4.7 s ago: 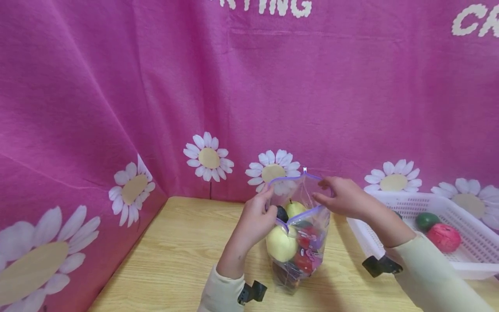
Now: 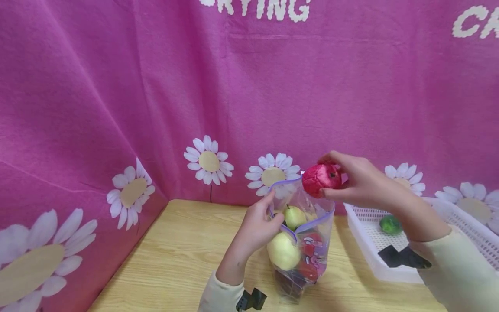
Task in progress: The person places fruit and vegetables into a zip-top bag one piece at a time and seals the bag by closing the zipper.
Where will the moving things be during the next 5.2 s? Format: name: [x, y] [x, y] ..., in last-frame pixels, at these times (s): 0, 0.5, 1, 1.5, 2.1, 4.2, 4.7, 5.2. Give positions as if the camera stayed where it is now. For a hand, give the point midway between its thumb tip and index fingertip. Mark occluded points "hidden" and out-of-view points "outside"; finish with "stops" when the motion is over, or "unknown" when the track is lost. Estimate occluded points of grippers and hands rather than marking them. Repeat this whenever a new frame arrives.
red pomegranate-like fruit: [321, 180] [311, 196] [294, 210] stops
mottled green fruit: [391, 225] hidden hidden hidden hidden hidden hidden [393, 174]
right hand: [321, 180] [308, 194] [313, 197] [316, 197] [318, 192] unknown

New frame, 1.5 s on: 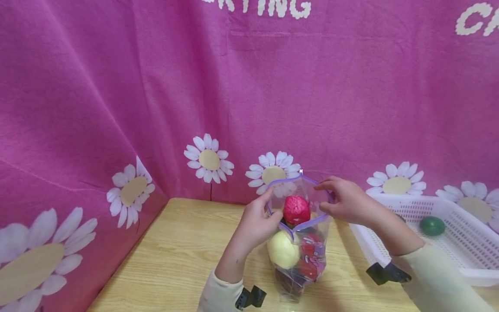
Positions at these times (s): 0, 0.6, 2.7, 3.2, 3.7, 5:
mottled green fruit: hidden hidden hidden hidden [394, 173] [306, 207]

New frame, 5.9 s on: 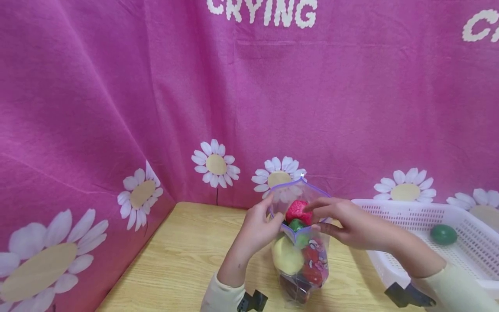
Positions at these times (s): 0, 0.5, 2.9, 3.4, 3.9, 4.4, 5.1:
smooth dark green lime: [443, 234] [443, 234] hidden hidden hidden [344, 178] [334, 202]
right hand: [310, 225] [317, 209] unknown

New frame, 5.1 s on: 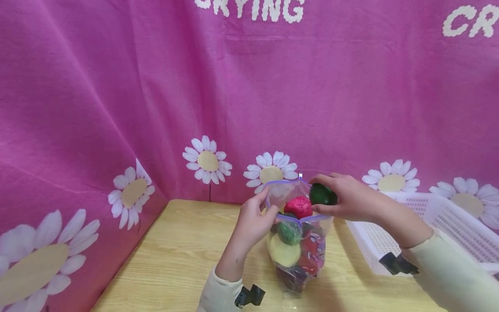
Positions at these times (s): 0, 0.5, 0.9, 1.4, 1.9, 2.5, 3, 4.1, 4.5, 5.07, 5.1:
clear zip-top bag with purple zipper: [298, 237] [298, 238] [297, 238] [295, 236] [298, 234] [310, 226] [305, 239] stops
red pomegranate-like fruit: [298, 208] [298, 208] [298, 208] [298, 208] [290, 203] [285, 220] [282, 220] [273, 229] stops
mottled green fruit: [289, 230] [289, 230] [289, 230] [289, 230] [299, 228] [322, 226] [328, 227] [333, 233] stops
smooth dark green lime: [323, 196] [318, 222] [318, 222] [313, 214] [308, 207] [303, 206] [303, 214] hidden hidden hidden hidden
left hand: [275, 194] [273, 194] [272, 192] [271, 189] [260, 182] [268, 200] [262, 197] [266, 204] [264, 206] [261, 208] [261, 208]
right hand: [311, 196] [316, 200] [315, 203] [293, 222] [316, 217] [343, 205] [351, 198] [268, 203] [266, 204] [272, 205] [273, 205]

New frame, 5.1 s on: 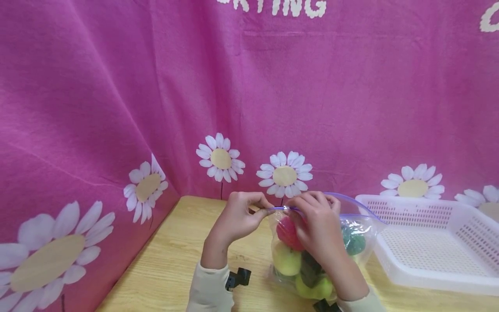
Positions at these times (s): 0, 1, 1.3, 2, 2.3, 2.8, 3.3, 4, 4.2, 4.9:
clear zip-top bag with purple zipper: [321, 248] [322, 251] [320, 251] [315, 250] [314, 249] [300, 246] [293, 243] [289, 242] stops
red pomegranate-like fruit: [288, 232] [293, 233] [293, 232] [288, 230] [287, 229] [274, 224] [267, 222] [260, 220] stops
mottled green fruit: [353, 241] [360, 245] [363, 246] [348, 243] [341, 243] [331, 241] [325, 236] [318, 234] stops
smooth dark green lime: hidden hidden hidden [312, 227] [314, 227] [304, 225] [297, 223] [289, 221] stops
left hand: [275, 210] [288, 209] [286, 208] [279, 206] [275, 204] [263, 200] [255, 198] [247, 196] [247, 196] [266, 225]
right hand: [288, 206] [298, 209] [303, 209] [313, 210] [318, 208] [324, 209] [331, 209] [346, 210] stops

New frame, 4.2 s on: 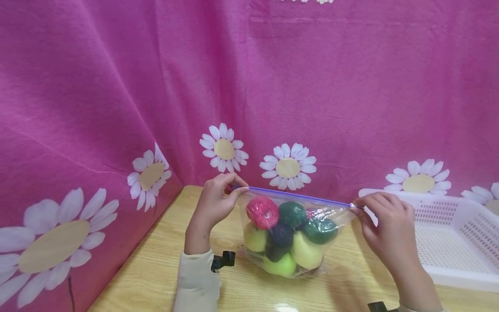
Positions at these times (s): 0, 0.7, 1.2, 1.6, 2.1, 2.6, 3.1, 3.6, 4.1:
clear zip-top bag with purple zipper: [290, 234] [292, 232] [291, 227] [288, 229] [309, 234] [310, 237] [308, 237] [311, 238] [307, 229]
red pomegranate-like fruit: [262, 211] [265, 210] [270, 201] [266, 203] [284, 202] [288, 205] [285, 207] [288, 207] [285, 200]
mottled green fruit: [320, 228] [320, 227] [320, 219] [313, 216] hidden hidden hidden hidden hidden
smooth dark green lime: [292, 215] [294, 213] [296, 207] [290, 205] hidden hidden hidden hidden hidden
left hand: [250, 188] [268, 217] [271, 216] [275, 225] [292, 215] [294, 217] [288, 208] [295, 210] [294, 204]
right hand: [352, 206] [350, 206] [325, 224] [316, 220] [333, 219] [336, 220] [333, 218] [335, 220] [332, 207]

